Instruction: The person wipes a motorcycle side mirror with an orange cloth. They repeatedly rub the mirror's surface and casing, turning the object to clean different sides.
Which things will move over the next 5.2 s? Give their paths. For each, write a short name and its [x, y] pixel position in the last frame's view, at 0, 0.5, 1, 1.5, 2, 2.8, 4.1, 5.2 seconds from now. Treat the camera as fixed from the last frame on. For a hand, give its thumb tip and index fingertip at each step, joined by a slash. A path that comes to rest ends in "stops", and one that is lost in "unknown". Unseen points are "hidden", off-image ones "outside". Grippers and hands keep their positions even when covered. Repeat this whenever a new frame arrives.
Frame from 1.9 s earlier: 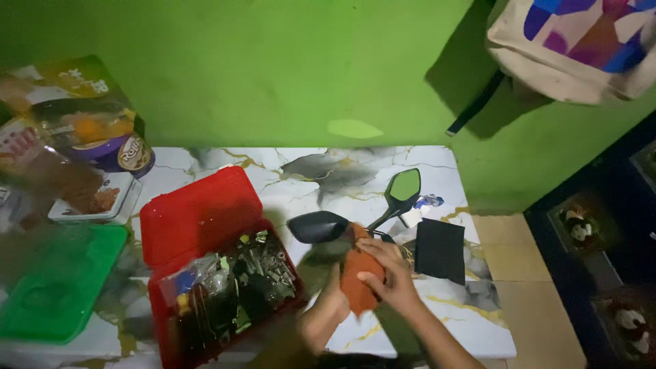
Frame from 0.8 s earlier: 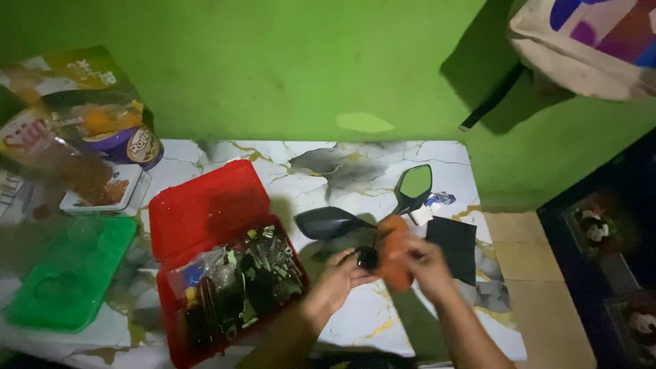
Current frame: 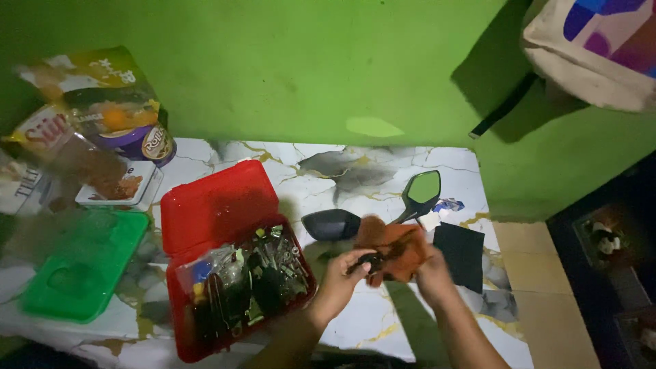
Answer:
orange cloth: [395, 249] [394, 273] [359, 277] [384, 251] [351, 261] [365, 265] [509, 291] [404, 267]
small round black object: [370, 262] [375, 267] [332, 263] [291, 259] hidden hidden hidden hidden
flat black pouch: [459, 256] [459, 256] [459, 256] [459, 256] [459, 256] [459, 256] [459, 256] [432, 263]
left hand: [369, 265]/[376, 253] [366, 265]/[370, 254] [362, 270]/[362, 263] [288, 258]/[292, 248] [213, 313]/[213, 299] [208, 320]/[211, 328] [411, 273]/[412, 270] [390, 272]/[398, 274]
right hand: [417, 236]/[392, 244] [397, 241]/[393, 240] [361, 276]/[353, 262] [386, 233]/[389, 227] [350, 245]/[351, 243] [365, 244]/[371, 240] [544, 269]/[536, 266] [391, 287]/[395, 264]

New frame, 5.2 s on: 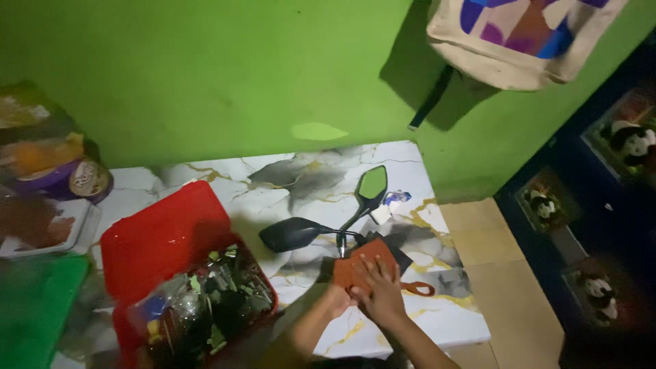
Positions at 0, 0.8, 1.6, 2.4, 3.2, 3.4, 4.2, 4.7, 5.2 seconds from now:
orange cloth: [361, 266] [358, 250] [318, 265] [354, 244] [319, 268] [320, 245] [314, 247] [310, 273] [312, 249]
flat black pouch: [387, 257] [354, 286] [346, 234] [327, 262] [318, 261] [324, 286] [316, 286] [318, 261] [315, 292]
left hand: [353, 273]/[361, 273] [339, 250]/[357, 246] [314, 253]/[337, 245] [301, 252]/[314, 246] [304, 253]/[328, 242] [307, 255]/[327, 246] [308, 263]/[343, 258] [303, 255]/[317, 255] [311, 264]/[347, 264]
right hand: [351, 288]/[353, 264] [360, 251]/[373, 225] [320, 283]/[315, 253] [362, 252]/[362, 243] [312, 303]/[310, 264] [326, 254]/[324, 238] [325, 252]/[327, 233] [313, 288]/[304, 259] [319, 261]/[318, 242]

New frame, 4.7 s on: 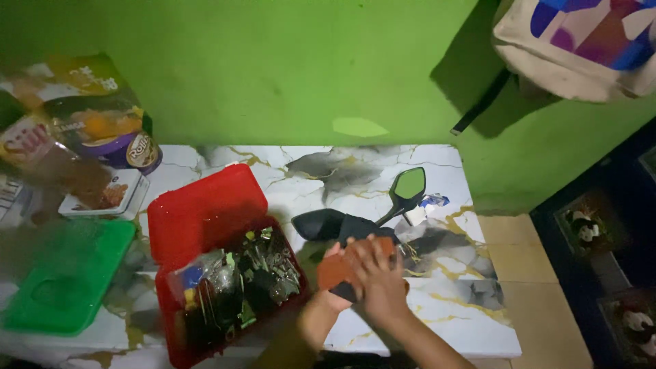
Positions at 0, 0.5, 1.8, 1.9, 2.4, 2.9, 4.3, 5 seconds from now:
orange cloth: [346, 264] [350, 242] [337, 259] [346, 246] [363, 272] [312, 296] [299, 266] [301, 277]
flat black pouch: [357, 254] [353, 283] [339, 288] [342, 285] [312, 286] [241, 301] [232, 306] [225, 309]
left hand: [338, 246]/[353, 248] [348, 256]/[383, 261] [296, 272]/[318, 265] [288, 273]/[310, 266] [280, 249]/[293, 240] [208, 298]/[220, 283] [220, 318]/[214, 296] [267, 282]/[266, 259]
right hand: [349, 280]/[342, 251] [356, 255]/[356, 236] [341, 269]/[334, 241] [360, 256]/[352, 228] [343, 253]/[342, 251] [287, 284]/[294, 272] [262, 314]/[251, 291] [291, 277]/[293, 261]

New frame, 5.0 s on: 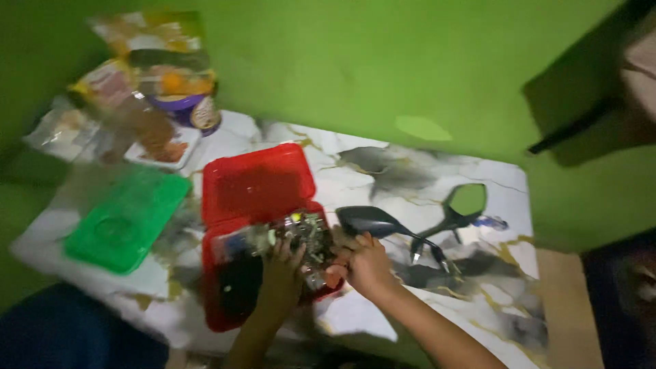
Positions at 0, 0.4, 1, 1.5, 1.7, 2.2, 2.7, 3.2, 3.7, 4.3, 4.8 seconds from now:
orange cloth: [338, 272] [413, 267] [458, 283] [461, 283] [467, 285] [450, 278] [410, 281] [364, 278] [354, 281] [359, 285] [360, 285]
white and blue small packets: [481, 228] [481, 228] [481, 228] [480, 234] [471, 232] [446, 255] [405, 258] [301, 229] [293, 225] [292, 228] [290, 230]
left hand: [302, 268]/[305, 245] [376, 265]/[388, 249] [462, 246]/[474, 228] [456, 240]/[465, 231] [448, 243]/[461, 231] [431, 260]/[442, 241] [401, 260]/[402, 248] [297, 233]/[294, 224] [287, 224]/[284, 220] [287, 232]/[287, 219] [284, 227]/[284, 222]
right hand: [328, 269]/[332, 253] [418, 257]/[426, 247] [461, 278]/[469, 270] [465, 280]/[473, 270] [472, 282]/[483, 267] [449, 266]/[460, 251] [410, 263]/[418, 250] [359, 264]/[362, 236] [350, 267]/[350, 248] [355, 270]/[356, 252] [359, 269]/[358, 255]

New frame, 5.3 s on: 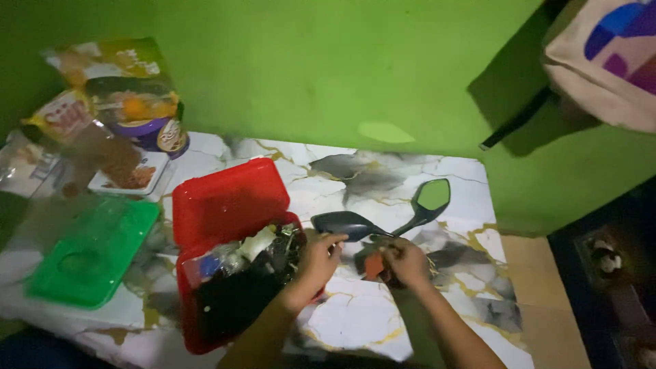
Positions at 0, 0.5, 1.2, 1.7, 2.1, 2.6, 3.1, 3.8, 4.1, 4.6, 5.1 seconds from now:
orange cloth: [376, 265] [426, 273] [447, 302] [423, 288] [418, 244] [446, 209] [457, 210] [456, 209] [402, 239] stops
black motorcycle side mirror: [430, 200] [430, 200] [409, 218] [417, 215] [444, 222] [421, 238] [430, 243] [413, 240] [427, 216] [423, 216] [425, 226]
left hand: [339, 245]/[346, 236] [352, 263]/[359, 257] [410, 243]/[401, 233] [403, 236]/[404, 240] [393, 259]/[389, 262] [396, 251]/[386, 275] [401, 257]/[400, 282] [382, 246]/[380, 247] [383, 233]/[394, 245] [380, 242]/[383, 256] [373, 251]/[381, 251]
right hand: [382, 249]/[386, 246] [393, 254]/[398, 254] [412, 288]/[408, 290] [417, 281]/[427, 267] [414, 253]/[418, 228] [444, 216]/[457, 198] [460, 210]/[457, 215] [451, 220]/[454, 211] [392, 250]/[399, 222] [405, 249]/[408, 221] [392, 248]/[396, 226]

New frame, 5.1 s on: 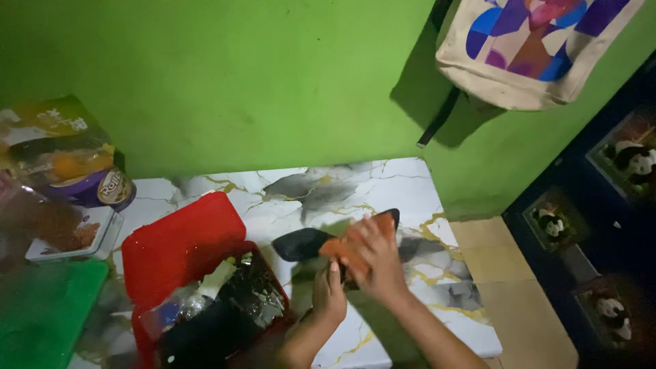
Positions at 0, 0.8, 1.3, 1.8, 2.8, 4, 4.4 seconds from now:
orange cloth: [355, 243] [384, 225] [396, 204] [367, 210] [366, 229] [348, 266] [348, 252]
black motorcycle side mirror: [375, 230] [358, 247] [368, 242] [359, 248] [359, 254] [352, 232] [356, 228]
left hand: [333, 264]/[342, 262] [355, 262]/[343, 233] [349, 258]/[345, 236] [340, 254]/[364, 272] [350, 280]/[343, 263] [329, 259]/[348, 281] [330, 260]/[351, 293]
right hand: [345, 258]/[344, 235] [374, 234]/[391, 206] [401, 219]/[397, 209] [372, 230]/[367, 197] [378, 238]/[373, 210] [362, 270]/[349, 244] [369, 262]/[360, 227]

